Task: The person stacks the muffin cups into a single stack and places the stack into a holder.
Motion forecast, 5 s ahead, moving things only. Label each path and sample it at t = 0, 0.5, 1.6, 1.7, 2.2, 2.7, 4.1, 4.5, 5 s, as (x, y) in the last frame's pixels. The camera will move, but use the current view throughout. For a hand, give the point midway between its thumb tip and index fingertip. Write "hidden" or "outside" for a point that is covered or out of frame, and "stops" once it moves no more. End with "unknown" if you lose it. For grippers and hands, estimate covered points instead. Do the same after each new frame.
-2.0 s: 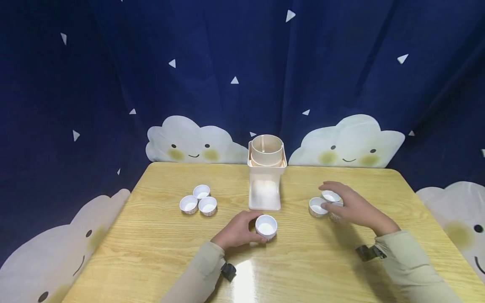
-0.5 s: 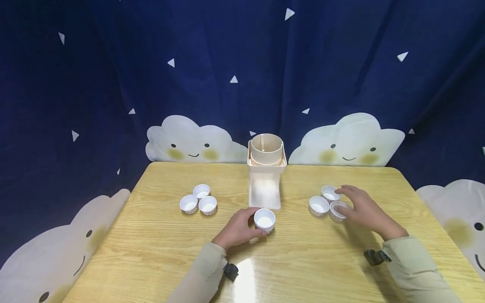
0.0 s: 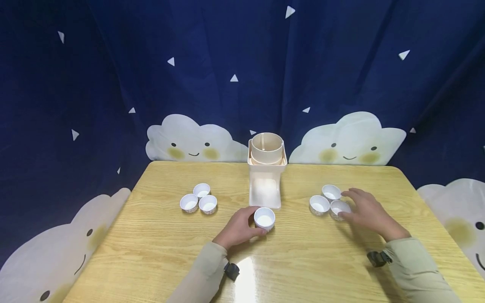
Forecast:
white muffin cup: (340, 210) (341, 209) (340, 209) (340, 209) (340, 209) (340, 209) (342, 199) (331, 201) (322, 198)
right hand: (342, 204) (341, 206) (342, 208) (343, 209) (343, 210) (342, 211) (345, 200) (335, 201) (325, 199)

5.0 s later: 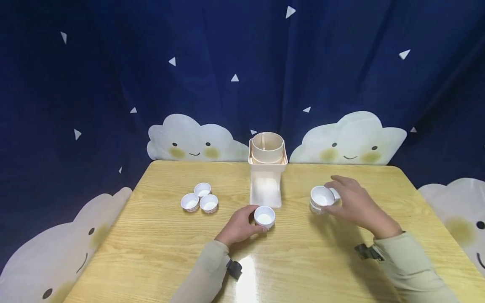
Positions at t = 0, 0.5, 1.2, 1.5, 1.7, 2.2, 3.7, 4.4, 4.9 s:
white muffin cup: (322, 197) (310, 195) (302, 195) (294, 197) (288, 198) (277, 203) (266, 212) stops
right hand: (326, 198) (314, 196) (306, 195) (298, 197) (292, 198) (281, 203) (272, 211) (277, 209) (284, 207)

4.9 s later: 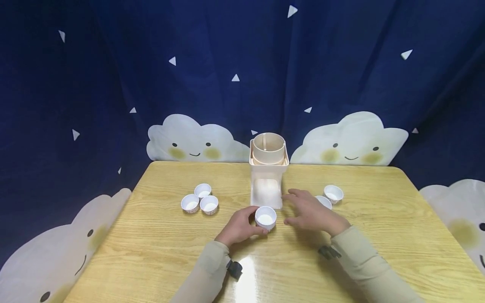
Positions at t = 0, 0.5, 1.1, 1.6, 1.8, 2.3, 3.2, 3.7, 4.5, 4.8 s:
right hand: (285, 208) (301, 202) (316, 197) (325, 192) (330, 191) (337, 189) (336, 193) stops

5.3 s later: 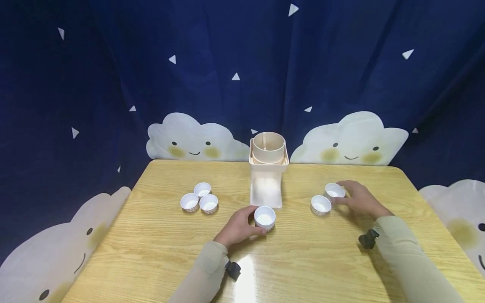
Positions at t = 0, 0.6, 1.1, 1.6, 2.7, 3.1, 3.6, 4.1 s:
white muffin cup: (335, 192) (336, 190) (335, 188) (330, 187) (316, 190) (313, 192) (307, 194) (293, 201)
right hand: (336, 192) (336, 190) (336, 188) (332, 188) (319, 191) (315, 193) (311, 194) (297, 201)

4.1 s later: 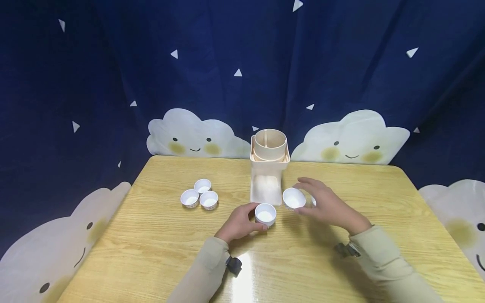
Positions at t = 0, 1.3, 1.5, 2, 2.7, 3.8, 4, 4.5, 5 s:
white muffin cup: (294, 199) (272, 206) (270, 207) (268, 209) (268, 210) stops
right hand: (298, 199) (275, 206) (273, 207) (272, 210) (271, 210) (272, 208) (274, 207) (279, 205) (286, 202)

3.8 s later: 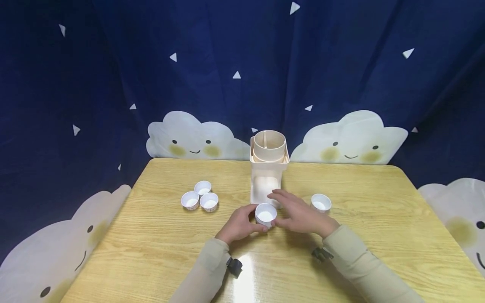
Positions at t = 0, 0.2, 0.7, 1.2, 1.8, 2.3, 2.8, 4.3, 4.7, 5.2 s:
right hand: (272, 208) (274, 208) (279, 205) (286, 203) (296, 197) (303, 194) (311, 192) (323, 200) stops

